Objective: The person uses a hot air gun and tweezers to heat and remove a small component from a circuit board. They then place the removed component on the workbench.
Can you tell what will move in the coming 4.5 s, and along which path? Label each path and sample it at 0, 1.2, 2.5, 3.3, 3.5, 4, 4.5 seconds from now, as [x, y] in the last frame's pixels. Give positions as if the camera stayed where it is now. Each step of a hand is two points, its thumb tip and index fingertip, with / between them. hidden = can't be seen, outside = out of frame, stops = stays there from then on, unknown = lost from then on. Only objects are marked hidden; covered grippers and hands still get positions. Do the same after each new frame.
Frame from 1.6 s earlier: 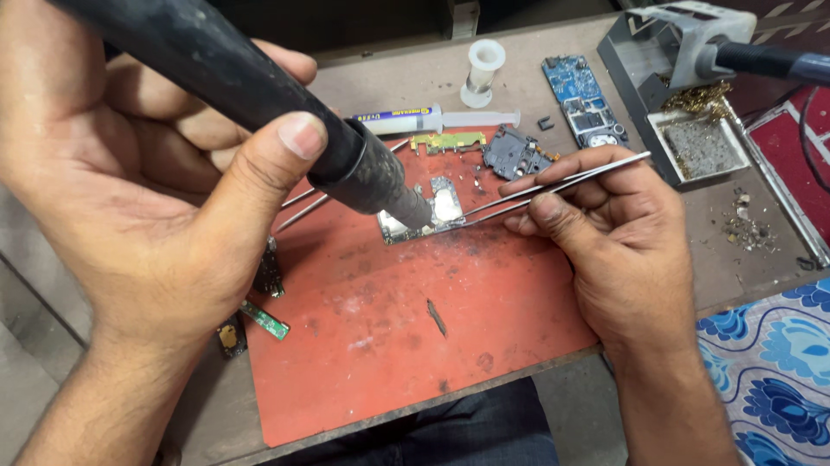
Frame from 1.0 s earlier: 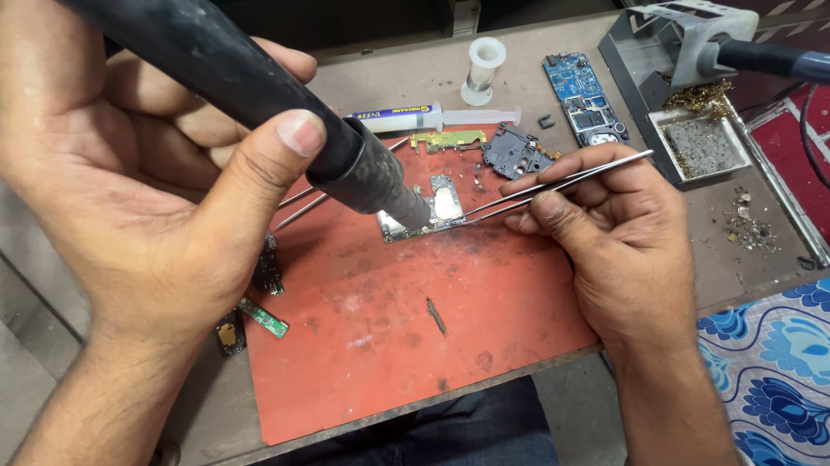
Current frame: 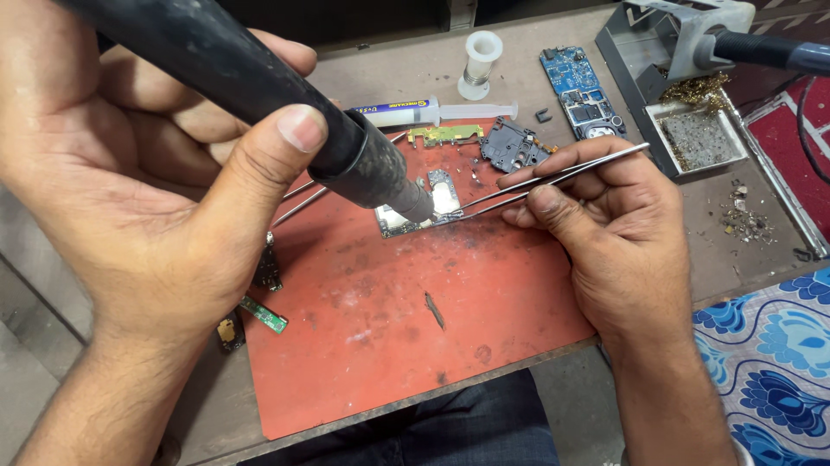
left hand: [290, 112]/outside [281, 123]/outside [293, 93]/outside [294, 102]/outside [292, 118]/outside [295, 104]/outside [295, 100]/outside

